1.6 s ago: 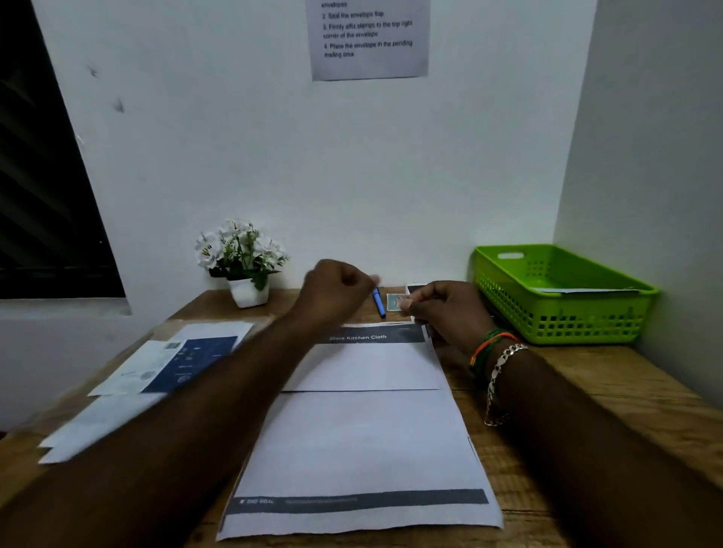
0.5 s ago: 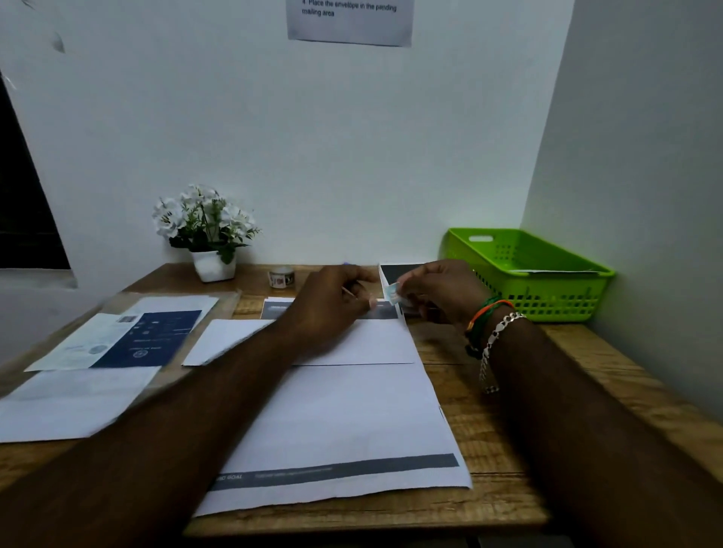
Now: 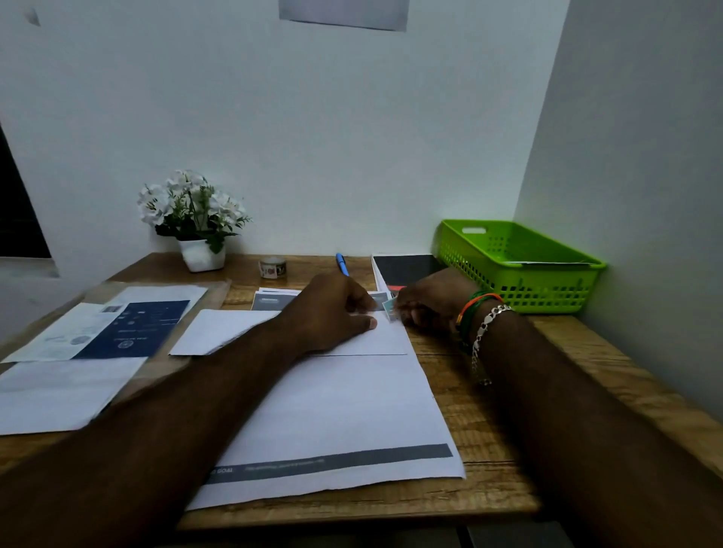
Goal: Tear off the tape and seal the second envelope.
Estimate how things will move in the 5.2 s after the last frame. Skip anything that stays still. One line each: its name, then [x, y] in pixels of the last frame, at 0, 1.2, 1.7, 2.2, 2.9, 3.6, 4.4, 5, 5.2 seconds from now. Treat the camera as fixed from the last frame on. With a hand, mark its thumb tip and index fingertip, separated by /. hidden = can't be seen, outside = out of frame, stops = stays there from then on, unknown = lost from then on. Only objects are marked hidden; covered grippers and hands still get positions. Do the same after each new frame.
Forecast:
left hand: [374, 320]/[376, 306] [372, 321]/[374, 309] [372, 320]/[378, 313] [372, 320]/[379, 313] [373, 320]/[380, 314] [356, 306]/[376, 312] [375, 317]/[375, 314] stops
right hand: [397, 306]/[406, 316] [381, 317]/[397, 315] [378, 319]/[393, 310] [408, 305]/[415, 318] [383, 312]/[407, 314] [375, 320]/[399, 319] [386, 316]/[401, 317] stops

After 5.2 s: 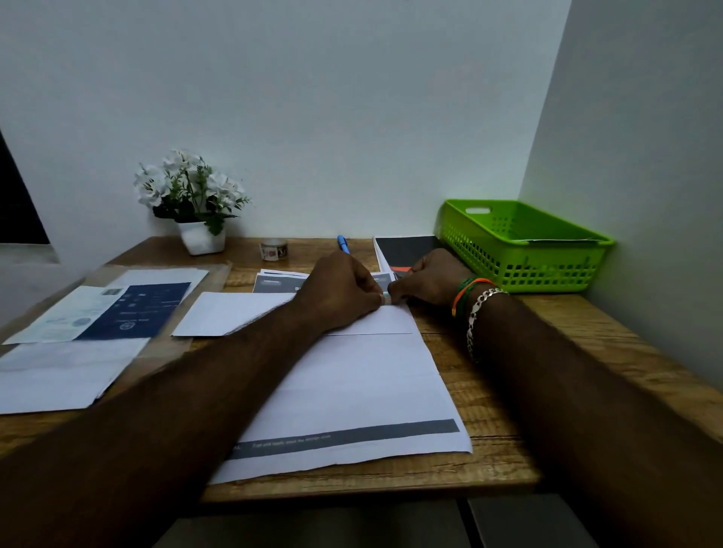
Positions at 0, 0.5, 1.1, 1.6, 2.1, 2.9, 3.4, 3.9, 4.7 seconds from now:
small postage stamp: [386, 297] [386, 298] [383, 299] [381, 297] [384, 298] [385, 298] [386, 298] [379, 278] [363, 237]
white envelope: [255, 305] [255, 305] [255, 305] [255, 305] [255, 305] [255, 305] [255, 305] [297, 317] [269, 264]
left hand: [377, 297]/[379, 293] [376, 296]/[379, 296] [371, 293]/[375, 290] [372, 295]/[376, 290] [372, 294]/[377, 291] [372, 294]/[375, 290] [370, 293]/[373, 290] [242, 289]/[206, 279] [162, 261]/[158, 250]
right hand: [389, 296]/[408, 298] [387, 294]/[406, 297] [379, 298]/[401, 297] [377, 296]/[398, 298] [383, 297]/[404, 298] [383, 290]/[401, 292] [390, 299]/[409, 299] [376, 304]/[390, 298] [409, 263]/[404, 274]

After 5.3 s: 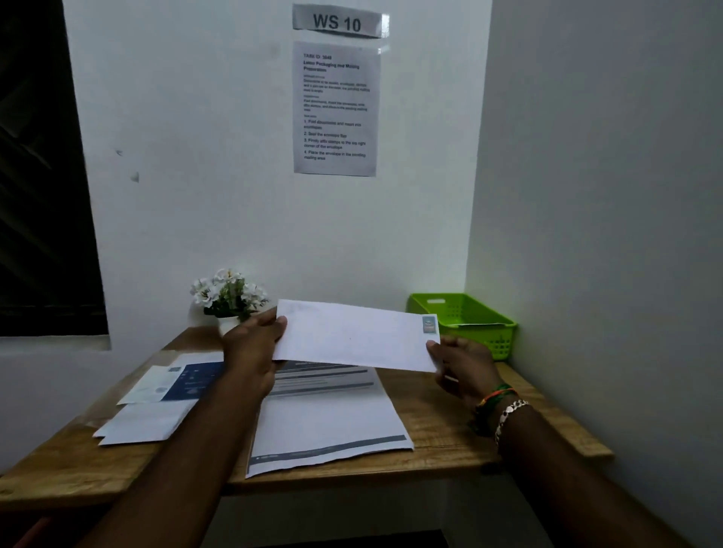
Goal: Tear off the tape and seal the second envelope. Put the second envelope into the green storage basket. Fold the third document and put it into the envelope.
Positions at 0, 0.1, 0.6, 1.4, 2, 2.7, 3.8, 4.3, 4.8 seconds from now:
small postage stamp: [429, 324] [438, 331] [549, 304] hidden hidden hidden hidden hidden hidden
white envelope: [356, 336] [366, 341] [475, 292] [464, 319] [474, 321] stops
printed kitchen cloth document: [324, 407] [324, 407] [324, 407] [324, 407] [324, 407] [321, 399] [329, 398] [329, 400] [324, 378]
left hand: [286, 321]/[281, 310] [295, 324]/[289, 313] [416, 275]/[401, 269] [448, 319]/[443, 327] [339, 340]/[334, 342] [305, 373]/[292, 348] [314, 377]/[308, 364] [311, 378]/[310, 364] [334, 333]/[328, 334]
right hand: [426, 344]/[431, 344] [435, 353]/[444, 354] [537, 322]/[546, 322] [478, 318]/[486, 323] [382, 328]/[395, 338] [346, 365]/[350, 344] [360, 372]/[360, 375] [343, 368]/[344, 360] [334, 339]/[341, 343]

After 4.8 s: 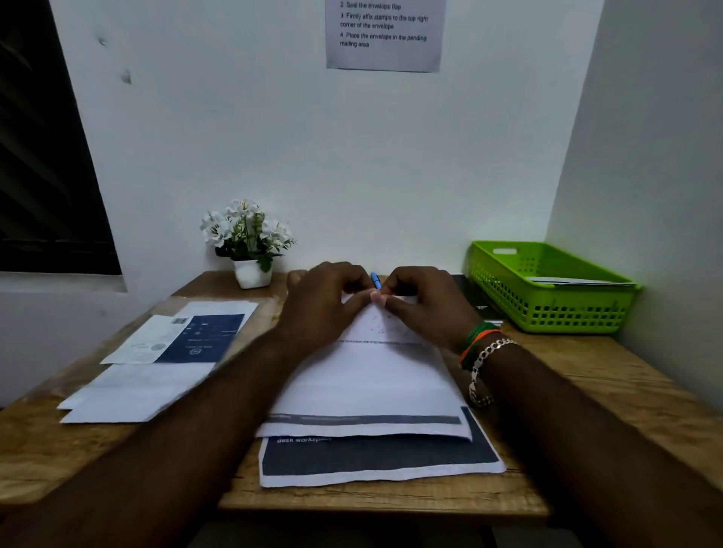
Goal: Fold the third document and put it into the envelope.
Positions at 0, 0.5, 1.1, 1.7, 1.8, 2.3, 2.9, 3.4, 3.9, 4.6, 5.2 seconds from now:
printed kitchen cloth document: [367, 362] [374, 359] [366, 348] [366, 364] [365, 361] [364, 347] [373, 333] [368, 332] [365, 343] [373, 326] [374, 306]
left hand: [377, 288]/[368, 288] [338, 290]/[335, 289] [336, 284]/[322, 301] [346, 353]/[341, 333] [346, 353]/[342, 329] [375, 293]/[372, 288] [325, 286]/[325, 288] [332, 285]/[310, 306] [344, 355]/[343, 322] [381, 285]/[375, 286] [349, 282]/[346, 284]
right hand: [377, 296]/[386, 301] [396, 297]/[404, 300] [425, 299]/[425, 296] [406, 343]/[410, 343] [393, 327]/[398, 325] [379, 302]/[383, 304] [397, 293]/[409, 302] [421, 309]/[422, 305] [401, 352]/[407, 348] [379, 296]/[384, 298] [399, 282]/[400, 285]

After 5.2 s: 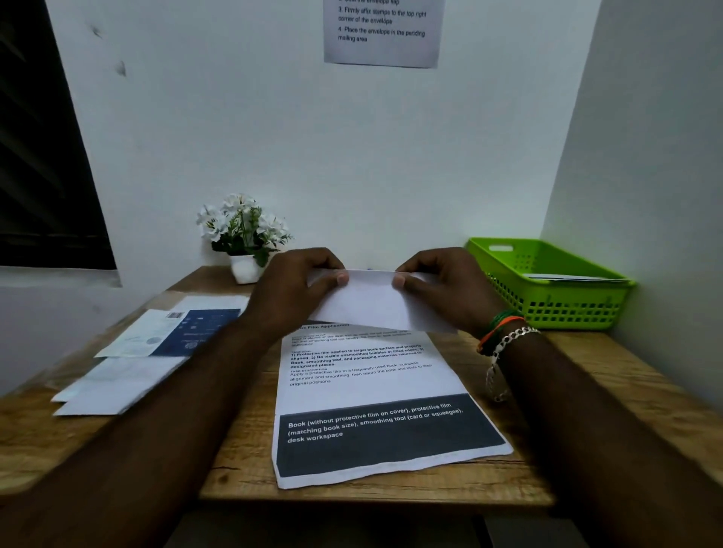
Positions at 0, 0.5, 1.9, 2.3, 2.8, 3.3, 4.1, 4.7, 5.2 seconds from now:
printed kitchen cloth document: [371, 299] [357, 280] [366, 342] stops
white envelope with yellow flap strip: [115, 385] [115, 385] [115, 385] [99, 392] [62, 350] [309, 214] [316, 286] [331, 285] [326, 292]
left hand: [345, 276]/[342, 279] [313, 267]/[312, 270] [29, 404]/[90, 378] [57, 389]/[89, 378] [35, 400]/[91, 383] [329, 281]/[257, 160] [314, 326]/[335, 238] [310, 322]/[340, 236] [341, 329]/[351, 244]
right hand: [396, 276]/[397, 280] [433, 270]/[436, 273] [97, 426]/[123, 400] [90, 407]/[121, 400] [25, 297]/[47, 307] [387, 151]/[387, 173] [405, 277]/[402, 278] [404, 281]/[399, 279] [397, 287]/[390, 273]

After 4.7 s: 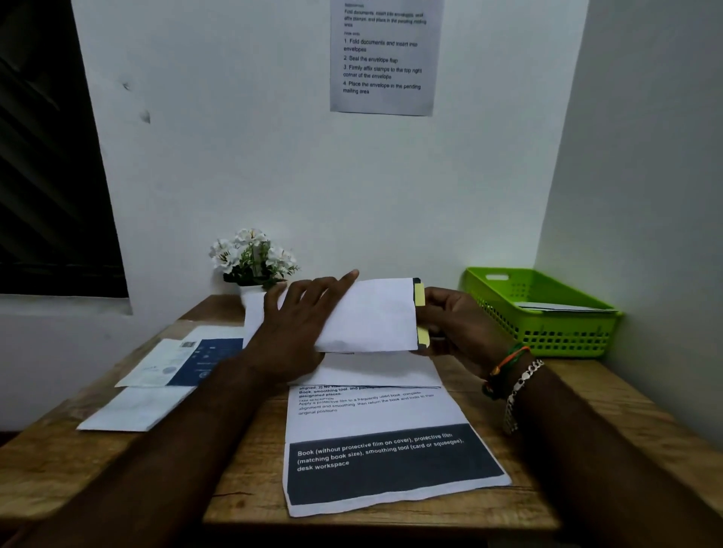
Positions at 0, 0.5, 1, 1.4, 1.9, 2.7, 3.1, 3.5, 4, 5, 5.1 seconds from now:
printed kitchen cloth document: [371, 369] [371, 369] [371, 369] [371, 369] [371, 369] [401, 350] [434, 292] [433, 312] [433, 326] [408, 331] [406, 332]
white envelope with yellow flap strip: [337, 316] [332, 323] [329, 321] [330, 325] [318, 319] [292, 321] [281, 318] [280, 313] [287, 319] [320, 332] [319, 332]
left hand: [317, 352]/[346, 271] [347, 359]/[356, 279] [345, 359]/[363, 280] [343, 363]/[353, 281] [333, 349]/[335, 277] [326, 359]/[317, 276] [321, 355]/[306, 273] [319, 350]/[304, 269] [324, 361]/[316, 274] [359, 372]/[354, 288] [359, 372]/[353, 288]
right hand: [406, 314]/[401, 310] [399, 318]/[392, 306] [403, 328]/[406, 323] [399, 323]/[397, 315] [407, 315]/[408, 320] [426, 342]/[432, 341] [469, 296]/[473, 294] [463, 308]/[467, 303] [453, 315]/[457, 310] [416, 324]/[417, 311] [425, 325]/[417, 307]

